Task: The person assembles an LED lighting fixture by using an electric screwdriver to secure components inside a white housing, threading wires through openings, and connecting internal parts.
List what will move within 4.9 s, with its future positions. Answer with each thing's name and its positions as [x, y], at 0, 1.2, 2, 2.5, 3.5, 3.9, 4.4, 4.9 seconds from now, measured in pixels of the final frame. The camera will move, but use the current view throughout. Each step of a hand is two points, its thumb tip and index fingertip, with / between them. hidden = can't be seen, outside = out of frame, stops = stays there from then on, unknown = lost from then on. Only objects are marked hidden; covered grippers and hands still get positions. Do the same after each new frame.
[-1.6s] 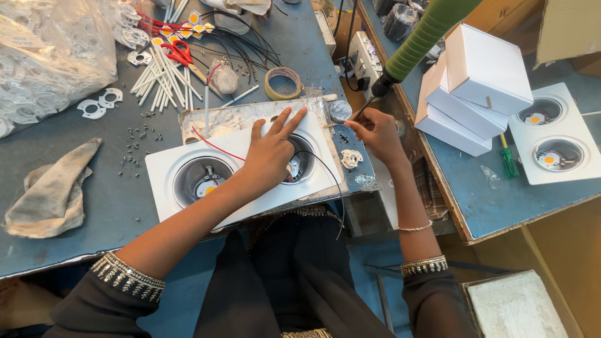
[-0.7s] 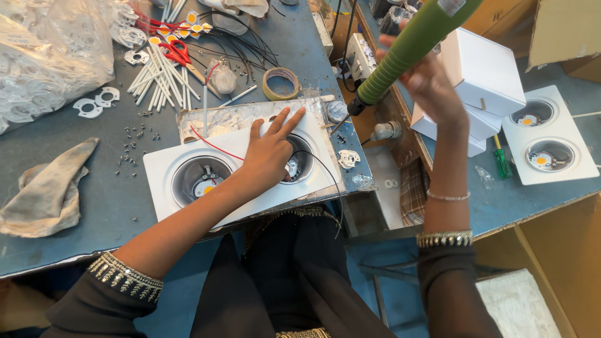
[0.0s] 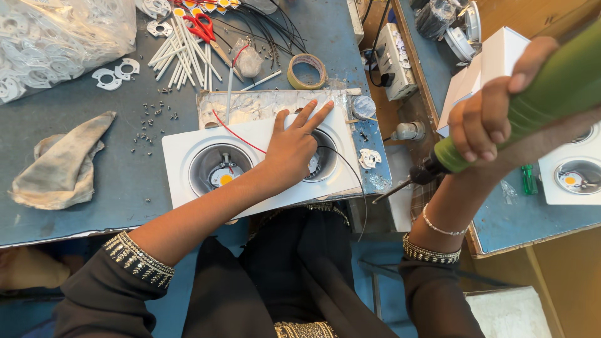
green electric screwdriver: [531, 105] [458, 62] [444, 75] [447, 86] [485, 81] [508, 90] [518, 96] [492, 88]
left hand: [300, 168]/[302, 158] [304, 168]/[306, 158] [303, 167]/[305, 158] [305, 170]/[306, 159] [303, 165]/[310, 152] [306, 169]/[306, 163] [310, 173]/[302, 170] [313, 170]/[308, 167]
right hand: outside/[523, 90] [493, 86]/[413, 69] [463, 103]/[399, 82] [462, 111]/[402, 89] [538, 111]/[458, 70] [593, 121]/[473, 77] [600, 130]/[486, 81] [552, 122]/[451, 81]

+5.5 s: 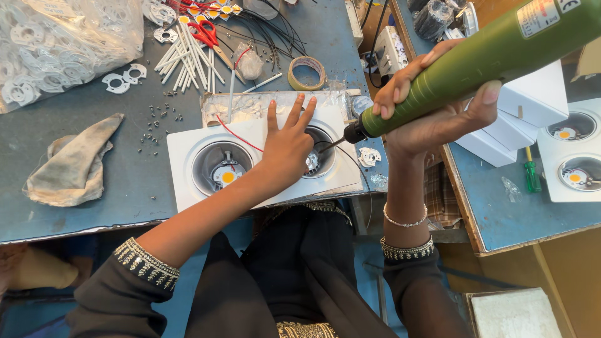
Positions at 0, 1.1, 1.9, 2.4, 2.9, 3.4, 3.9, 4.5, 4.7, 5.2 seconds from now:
green electric screwdriver: [465, 66] [456, 67] [419, 55] [385, 55] [447, 38] [572, 124] [552, 170] [579, 152] [548, 164] [505, 161]
left hand: [300, 165]/[299, 156] [299, 159]/[297, 157] [307, 151]/[303, 149] [307, 149]/[305, 148] [304, 150]/[301, 149] [274, 25]/[272, 15] [269, 44]/[261, 27] [305, 161]/[304, 146] [301, 233]/[300, 207] [299, 231]/[296, 202]
right hand: [504, 95]/[426, 70] [488, 92]/[416, 73] [438, 79]/[381, 65] [396, 78]/[355, 66] [490, 56]/[408, 41] outside/[511, 130] outside/[489, 170] outside/[514, 162] outside/[516, 153] outside/[449, 151]

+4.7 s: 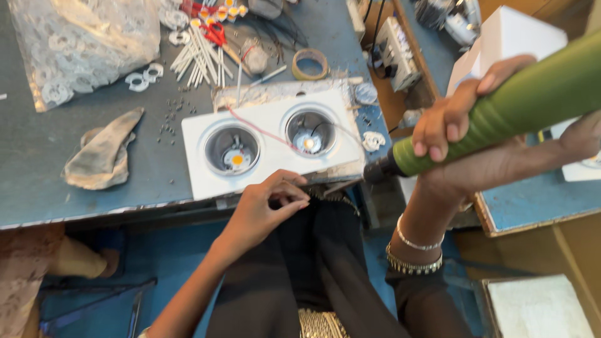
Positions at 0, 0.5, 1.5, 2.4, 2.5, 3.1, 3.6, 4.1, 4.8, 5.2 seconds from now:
green electric screwdriver: [507, 111] [462, 104] [439, 32] [414, 40] [418, 40] [426, 42] [413, 37] [385, 35] [358, 39] [344, 37]
left hand: [304, 204]/[302, 181] [302, 203]/[298, 176] [304, 135]/[312, 105] [297, 131]/[301, 131] [294, 129]/[291, 132] [295, 139]/[297, 138] [292, 140]/[296, 139] [294, 139]/[296, 138] [300, 135]/[306, 133] [293, 141]/[301, 137]
right hand: outside/[480, 104] [545, 129]/[419, 104] [502, 49]/[411, 32] [451, 57]/[382, 47] [463, 54]/[389, 44] [480, 55]/[396, 44] [447, 56]/[378, 46] [398, 54]/[351, 51] [374, 46]/[333, 52] [358, 40]/[324, 47]

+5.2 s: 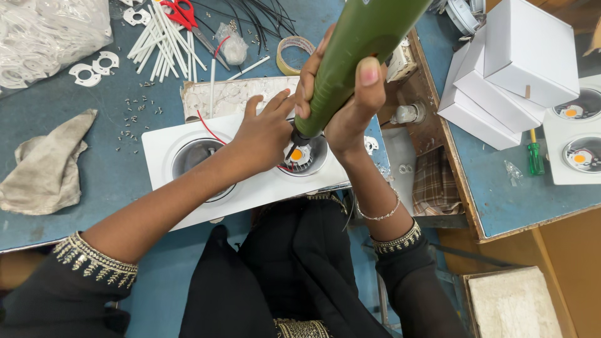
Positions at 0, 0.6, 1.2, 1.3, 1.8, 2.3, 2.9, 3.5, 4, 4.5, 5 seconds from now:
green electric screwdriver: [352, 52] [333, 48] [325, 50] [320, 50] [354, 55] [341, 48] [347, 48] [325, 51] [342, 49] [404, 50] [402, 48]
left hand: [278, 149]/[287, 144] [284, 129]/[279, 92] [288, 130]/[276, 82] [286, 129]/[280, 89] [283, 127]/[277, 102] [286, 124]/[280, 99] [286, 127]/[280, 104] [289, 124]/[287, 85] [287, 124]/[281, 101] stops
right hand: [374, 63]/[322, 56] [337, 71]/[299, 63] [325, 98]/[287, 87] [321, 103]/[285, 91] [355, 97]/[320, 60] [339, 89]/[304, 68] [349, 79]/[308, 65] [323, 98]/[286, 87] [337, 97]/[302, 74] [423, 69]/[363, 51] [412, 73]/[367, 56]

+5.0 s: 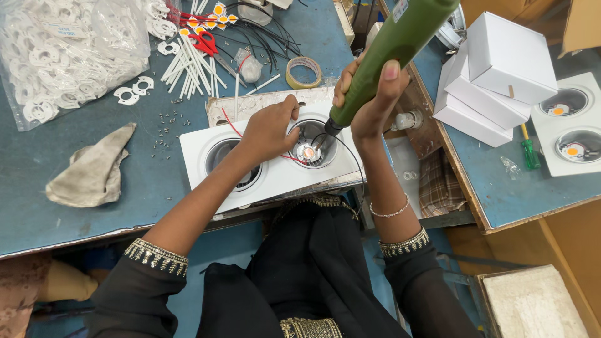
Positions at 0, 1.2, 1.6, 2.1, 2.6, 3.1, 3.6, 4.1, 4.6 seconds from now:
green electric screwdriver: [387, 52] [395, 35] [424, 59] outside [538, 121] [485, 86] stops
white twin LED housing: [272, 154] [277, 148] [273, 144] [265, 138] [259, 136] [262, 138] [267, 143] stops
black lead wire: [351, 153] [351, 153] [351, 153] [351, 153] [351, 153] [351, 153] [346, 137] [301, 128] [298, 128]
left hand: [297, 131]/[291, 115] [302, 127]/[299, 110] [299, 122]/[294, 94] [292, 122]/[277, 79] [293, 124]/[268, 71] [301, 123]/[272, 73] [299, 119]/[285, 95] [300, 102]/[287, 105] [280, 78]/[281, 99]
right hand: [396, 67]/[361, 62] [338, 59]/[351, 62] [376, 35]/[382, 48] [509, 129]/[502, 122] [477, 101]/[472, 88] [392, 175]/[386, 155] [377, 148]/[366, 136] [314, 137]/[314, 134] [310, 131]/[311, 124]

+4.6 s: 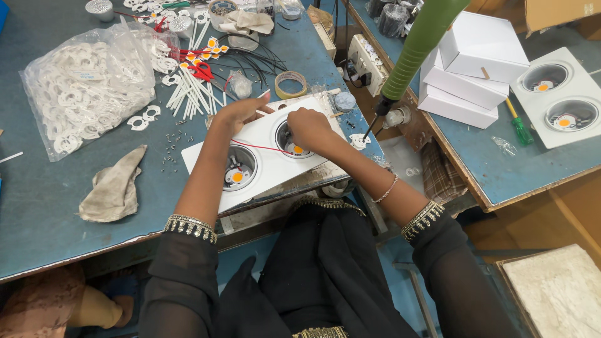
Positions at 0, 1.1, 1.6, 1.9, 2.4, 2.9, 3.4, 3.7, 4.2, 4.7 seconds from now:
red lead wire: [257, 146] [257, 146] [316, 78] [327, 148] [303, 151] [306, 152] [303, 152] [302, 152] [297, 147] [291, 142]
left hand: [268, 95]/[273, 114] [233, 68]/[227, 58] [266, 91]/[247, 112] [279, 96]/[274, 123] [272, 91]/[270, 113] [268, 90]/[272, 114] [267, 111]/[273, 114] [271, 120]/[275, 117] [277, 124]/[282, 118] [234, 81]/[227, 52]
right hand: [298, 136]/[299, 130] [296, 142]/[297, 134] [311, 82]/[313, 95] [305, 127]/[315, 139] [287, 134]/[295, 132] [290, 140]/[297, 145] [296, 140]/[301, 136] [292, 141]/[300, 136] [288, 139]/[294, 136] [294, 115]/[298, 104]

